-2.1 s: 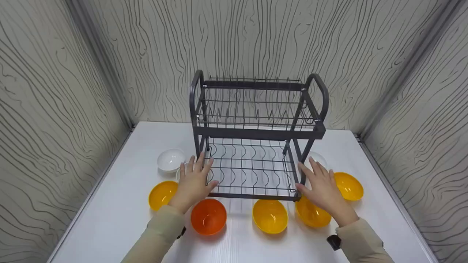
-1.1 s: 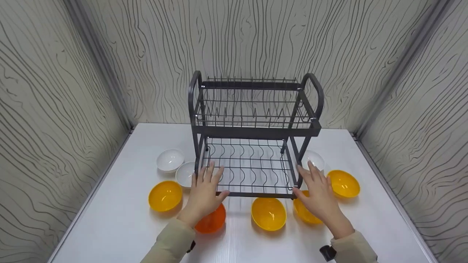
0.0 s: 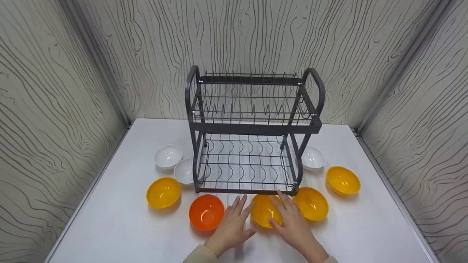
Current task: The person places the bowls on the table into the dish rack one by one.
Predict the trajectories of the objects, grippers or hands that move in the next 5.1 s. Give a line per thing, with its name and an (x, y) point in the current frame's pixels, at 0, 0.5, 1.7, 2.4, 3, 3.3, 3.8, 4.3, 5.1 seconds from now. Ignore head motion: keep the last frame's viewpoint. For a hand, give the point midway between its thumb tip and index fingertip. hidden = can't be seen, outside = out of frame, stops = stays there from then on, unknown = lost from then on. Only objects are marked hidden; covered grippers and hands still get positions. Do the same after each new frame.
left hand: (261, 222) (262, 228) (256, 228) (256, 238) (253, 237) (255, 235) (263, 232) (264, 231) (259, 228)
right hand: (275, 214) (274, 228) (280, 234) (280, 239) (283, 227) (287, 214) (284, 203) (280, 204) (275, 202)

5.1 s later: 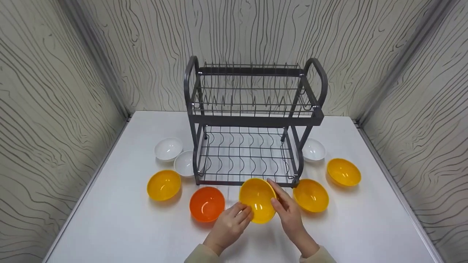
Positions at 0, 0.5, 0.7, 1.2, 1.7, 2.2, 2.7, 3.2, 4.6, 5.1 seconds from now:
yellow plastic bowl: (257, 200) (252, 190) (251, 183) (255, 166) (247, 153) (238, 145) (234, 144) (229, 142) (223, 136) (221, 135)
left hand: (259, 219) (253, 210) (251, 203) (237, 181) stops
right hand: (275, 194) (268, 187) (268, 179) (274, 163) (263, 151) (251, 143) (245, 142) (238, 139) (226, 135) (224, 135)

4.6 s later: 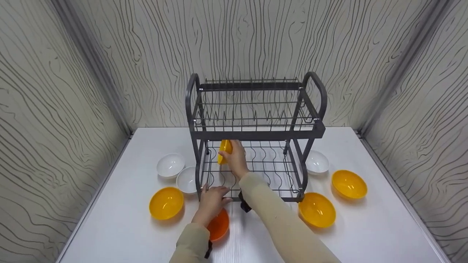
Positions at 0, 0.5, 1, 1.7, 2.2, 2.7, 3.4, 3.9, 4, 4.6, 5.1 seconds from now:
right hand: (228, 150) (226, 149) (224, 147) (221, 148) (220, 149) (220, 149) (223, 148) (224, 148) (225, 148) (231, 147) (242, 157)

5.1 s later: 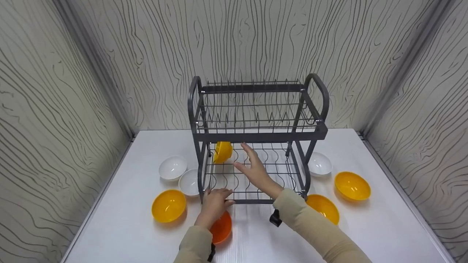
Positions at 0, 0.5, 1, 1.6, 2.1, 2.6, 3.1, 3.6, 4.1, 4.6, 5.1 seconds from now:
yellow plastic bowl: (324, 209) (324, 209) (324, 209) (324, 209) (324, 209) (324, 209) (323, 211) (331, 215) (338, 205) (311, 198) (283, 210)
left hand: (240, 202) (239, 203) (239, 202) (239, 202) (239, 202) (239, 203) (239, 203) (239, 203) (239, 198) (258, 202) (266, 214)
right hand: (244, 159) (269, 172) (294, 178) (312, 191) (315, 205) (311, 224) (314, 233) (320, 236) (323, 228) (297, 223) (274, 237)

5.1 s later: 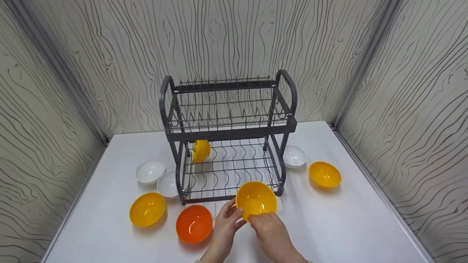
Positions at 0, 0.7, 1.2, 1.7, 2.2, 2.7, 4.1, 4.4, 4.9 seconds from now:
yellow plastic bowl: (256, 201) (245, 201) (247, 202) (250, 202) (247, 202) (242, 200) (228, 174) (215, 174) (201, 172)
left hand: (245, 208) (237, 212) (237, 213) (240, 212) (238, 211) (233, 208) (215, 203) stops
right hand: (254, 229) (252, 222) (272, 201) (274, 203) (269, 205) (265, 203) (248, 173) (234, 171) (214, 169)

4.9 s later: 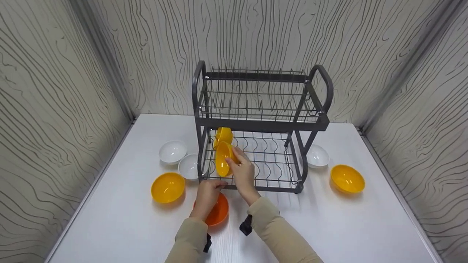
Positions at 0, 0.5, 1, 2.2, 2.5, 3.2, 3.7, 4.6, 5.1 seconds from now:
right hand: (236, 158) (231, 160) (224, 161) (222, 160) (222, 160) (223, 161) (233, 164) (295, 177) (327, 183)

